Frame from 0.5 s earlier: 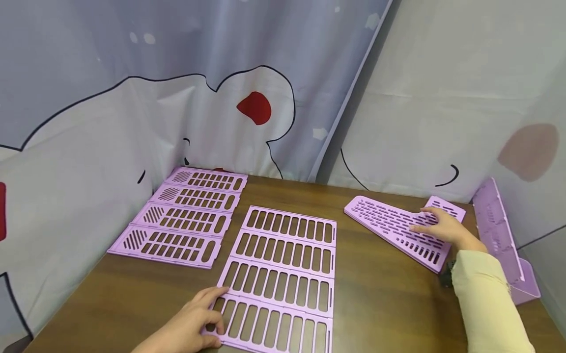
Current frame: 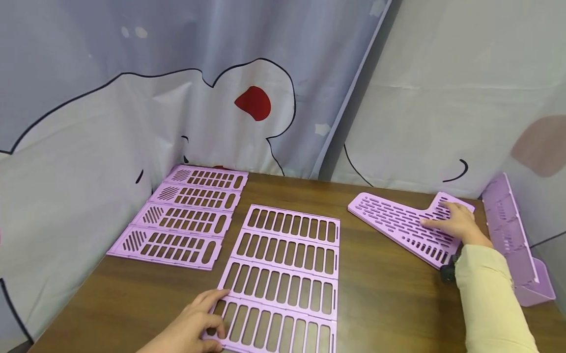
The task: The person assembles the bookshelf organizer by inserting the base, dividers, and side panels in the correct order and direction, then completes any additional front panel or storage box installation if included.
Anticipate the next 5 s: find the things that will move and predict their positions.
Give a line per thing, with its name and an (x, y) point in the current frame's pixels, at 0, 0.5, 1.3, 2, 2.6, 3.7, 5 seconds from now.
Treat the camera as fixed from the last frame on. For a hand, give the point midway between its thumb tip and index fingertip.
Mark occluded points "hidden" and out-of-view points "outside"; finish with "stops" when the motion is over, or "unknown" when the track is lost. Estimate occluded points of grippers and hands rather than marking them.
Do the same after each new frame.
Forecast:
purple L-shaped divider panel: (414, 224) (413, 223) (418, 218) (431, 215) (395, 193) (378, 199) (380, 206)
left hand: (220, 342) (220, 340) (221, 341) (220, 350) (245, 249) (237, 264) (238, 267)
right hand: (426, 212) (408, 216) (413, 208) (432, 204) (402, 196) (382, 200) (384, 208)

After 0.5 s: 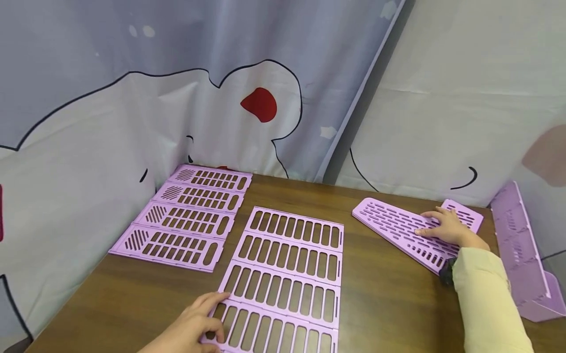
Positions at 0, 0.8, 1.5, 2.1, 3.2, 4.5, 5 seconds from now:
purple slotted base panel: (287, 273) (287, 273) (287, 273) (286, 280) (283, 279) (283, 282) (283, 284)
purple L-shaped divider panel: (419, 230) (424, 225) (439, 223) (401, 200) (384, 205) (385, 212) (392, 218)
left hand: (219, 345) (220, 346) outside (247, 252) (239, 267) stops
right hand: (414, 223) (419, 215) (440, 213) (408, 203) (388, 206) (390, 215) (396, 223)

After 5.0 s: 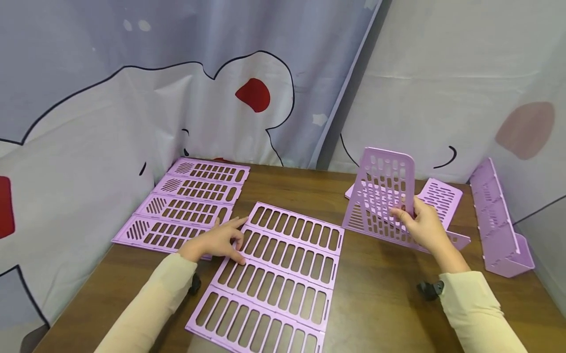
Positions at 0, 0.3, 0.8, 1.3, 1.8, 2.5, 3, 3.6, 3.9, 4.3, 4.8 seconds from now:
purple L-shaped divider panel: (386, 205) (388, 208) (388, 210) (384, 211) (364, 204) (341, 197) (337, 195) (323, 189) (317, 188) (303, 184) (294, 181)
right hand: (389, 210) (392, 214) (392, 215) (389, 218) (370, 213) (348, 206) (344, 202) (330, 197) (324, 196) (310, 191) (301, 187)

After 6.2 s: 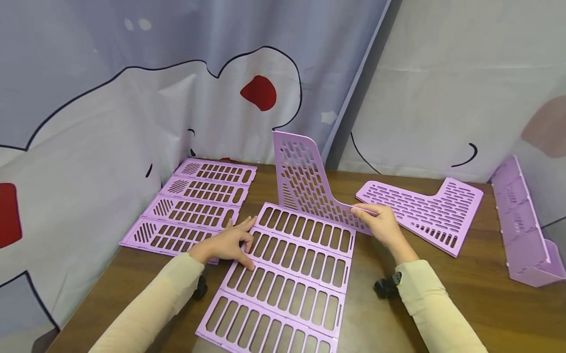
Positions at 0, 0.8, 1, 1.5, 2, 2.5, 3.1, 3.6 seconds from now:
purple L-shaped divider panel: (304, 185) (287, 178) stops
left hand: (247, 259) (246, 261) (246, 260) (246, 266) (233, 313) (234, 317) (238, 314) (241, 311)
right hand: (348, 208) (329, 204) (330, 203) (365, 201) (435, 210) (433, 213) (421, 201) (414, 203)

